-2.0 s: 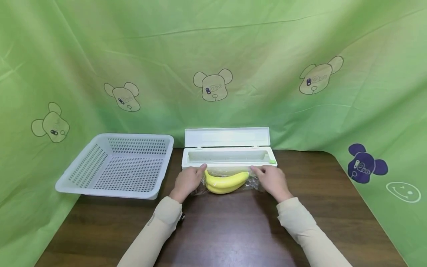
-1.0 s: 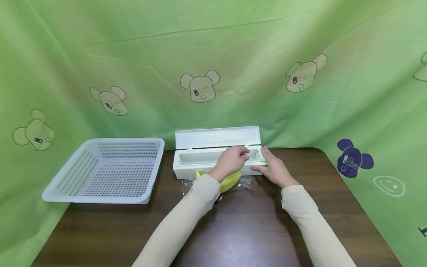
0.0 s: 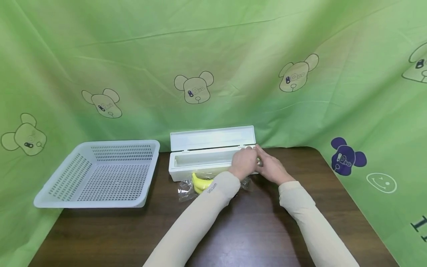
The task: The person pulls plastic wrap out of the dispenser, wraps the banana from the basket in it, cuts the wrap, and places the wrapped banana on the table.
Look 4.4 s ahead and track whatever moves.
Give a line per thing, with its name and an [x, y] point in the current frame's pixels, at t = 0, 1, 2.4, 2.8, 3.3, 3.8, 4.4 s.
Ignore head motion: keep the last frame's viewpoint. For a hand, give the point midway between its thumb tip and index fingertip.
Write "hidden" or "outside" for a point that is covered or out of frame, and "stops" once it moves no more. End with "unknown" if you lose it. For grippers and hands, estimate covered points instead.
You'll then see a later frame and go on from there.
small green slide cutter: hidden [254, 159] [242, 161] [239, 161] [233, 162] [228, 162] [222, 162]
left hand: [268, 160] [264, 161] [250, 162] [247, 162] [241, 163] [236, 163] [231, 164]

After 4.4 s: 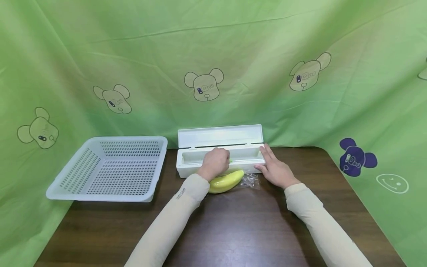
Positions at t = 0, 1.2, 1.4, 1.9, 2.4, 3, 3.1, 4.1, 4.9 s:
small green slide cutter: [230, 160] [225, 161] [225, 160] [224, 160] [221, 161] [214, 162] [213, 162] [203, 162] [197, 163]
left hand: [238, 162] [235, 161] [235, 161] [235, 160] [231, 160] [224, 161] [223, 161] [213, 161] [207, 162]

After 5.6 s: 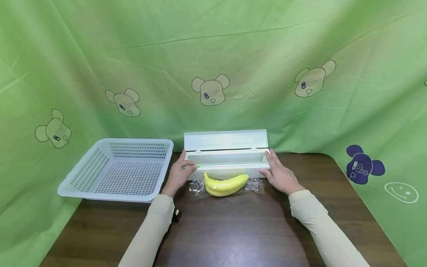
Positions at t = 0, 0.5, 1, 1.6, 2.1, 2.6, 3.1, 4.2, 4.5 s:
small green slide cutter: [198, 165] [198, 165] [195, 165] [190, 166] [187, 165] stops
left hand: [207, 166] [206, 166] [204, 166] [200, 166] [197, 166] [196, 163] [193, 163] [196, 162] [198, 163]

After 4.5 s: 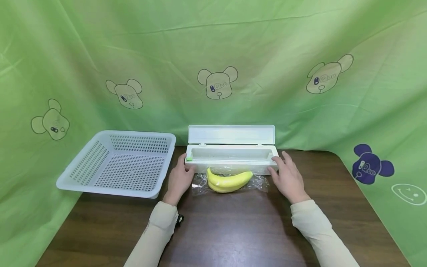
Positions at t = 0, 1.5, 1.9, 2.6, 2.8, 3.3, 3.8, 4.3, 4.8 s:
yellow banana bunch: [229, 182] [233, 198] [234, 198] [233, 198] [233, 198] [234, 198] [229, 199] [232, 197] [233, 197]
clear plastic wrap sheet: [230, 182] [235, 195] [237, 196] [235, 197] [234, 196] [234, 197] [231, 198] [233, 197] [234, 197]
left hand: [201, 159] [206, 188] [206, 201] [206, 204] [205, 204] [205, 192] [227, 196] [226, 187] [217, 201]
right hand: [282, 164] [294, 189] [294, 200] [290, 199] [284, 199] [284, 184] [243, 197] stops

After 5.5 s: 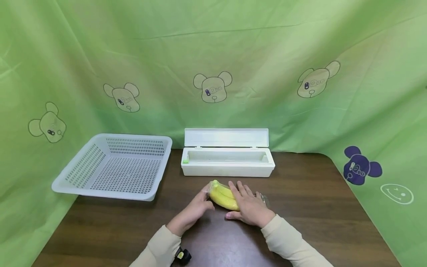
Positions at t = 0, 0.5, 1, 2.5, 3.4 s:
yellow banana bunch: [228, 197] [227, 198] [225, 198] [209, 193] [232, 192]
clear plastic wrap sheet: [229, 197] [227, 197] [226, 198] [210, 192] [232, 192]
left hand: [225, 193] [230, 173] [231, 177] [208, 196] [224, 188]
right hand: [239, 198] [237, 197] [238, 197] [225, 173] [256, 181]

